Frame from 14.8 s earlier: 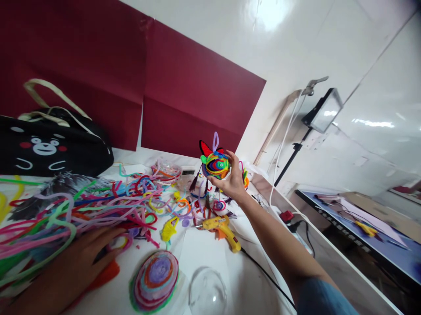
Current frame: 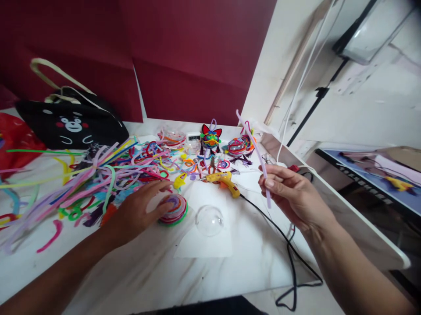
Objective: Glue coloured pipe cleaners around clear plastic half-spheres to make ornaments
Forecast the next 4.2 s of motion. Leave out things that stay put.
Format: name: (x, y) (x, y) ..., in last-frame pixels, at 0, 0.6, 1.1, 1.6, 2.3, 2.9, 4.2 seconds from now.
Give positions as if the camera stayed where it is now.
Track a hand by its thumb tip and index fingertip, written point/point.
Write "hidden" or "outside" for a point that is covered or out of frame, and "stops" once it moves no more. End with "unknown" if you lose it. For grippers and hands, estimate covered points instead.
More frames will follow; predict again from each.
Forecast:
clear plastic half-sphere: (210, 220) (210, 220) (211, 221) (209, 215) (202, 203) (207, 202) (218, 202)
lilac pipe cleaner: (257, 153) (268, 187) (265, 188) (278, 184) (246, 197) (236, 195) (249, 200)
left hand: (173, 202)/(171, 186) (204, 235)/(210, 206) (203, 233)/(211, 208) (202, 225)/(208, 201) (198, 218)/(195, 188) (194, 205)/(198, 188) unknown
right hand: (266, 182)/(264, 169) (249, 201)/(249, 196) (233, 200)/(232, 198) (239, 198)/(235, 198) (222, 202)/(216, 202) (227, 194)/(225, 196) (238, 198)/(235, 197)

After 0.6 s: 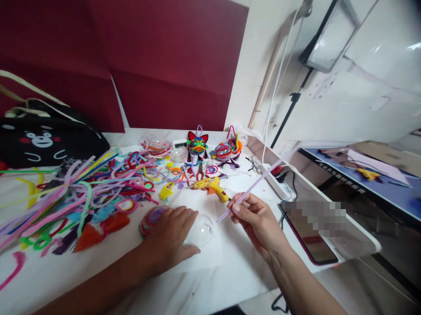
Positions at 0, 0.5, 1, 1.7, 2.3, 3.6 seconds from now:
clear plastic half-sphere: (201, 230) (200, 231) (197, 226) (187, 214) (191, 212) (203, 211)
lilac pipe cleaner: (250, 191) (247, 192) (258, 188) (229, 203) (221, 202) (234, 205)
left hand: (194, 247)/(199, 215) (192, 245)/(200, 217) (191, 236)/(195, 210) (185, 230)/(179, 198) (178, 217)/(184, 198) unknown
right hand: (232, 207)/(233, 201) (218, 208)/(218, 205) (222, 205)/(220, 205) (205, 211)/(201, 211) (211, 202)/(210, 204) (223, 205)/(221, 204)

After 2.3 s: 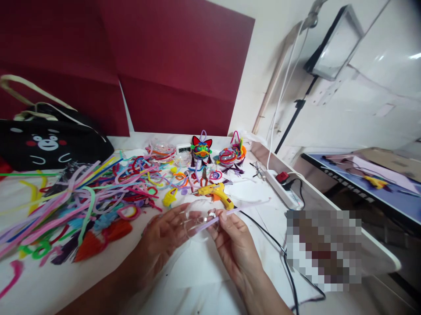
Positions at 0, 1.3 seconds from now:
clear plastic half-sphere: (199, 222) (211, 221)
lilac pipe cleaner: (230, 212) (244, 216)
right hand: (220, 213)/(219, 213) (233, 215)/(229, 214)

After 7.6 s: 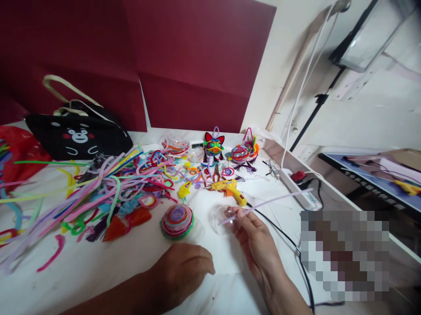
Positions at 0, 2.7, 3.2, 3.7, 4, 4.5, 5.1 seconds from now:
lilac pipe cleaner: (263, 205) (221, 180) (210, 170) (203, 178) (201, 182) stops
pink pipe cleaner: hidden hidden hidden hidden hidden (138, 173) (167, 113)
bunch of long pastel pipe cleaners: (79, 194) (79, 194) (79, 194) (85, 190) (89, 188) (75, 198) (75, 198)
right hand: (239, 210)/(234, 210) (219, 193)/(219, 192) (204, 181)/(210, 181) (204, 182)/(204, 180) (184, 177)/(178, 176) (167, 162)/(167, 166) (218, 126)/(218, 130)

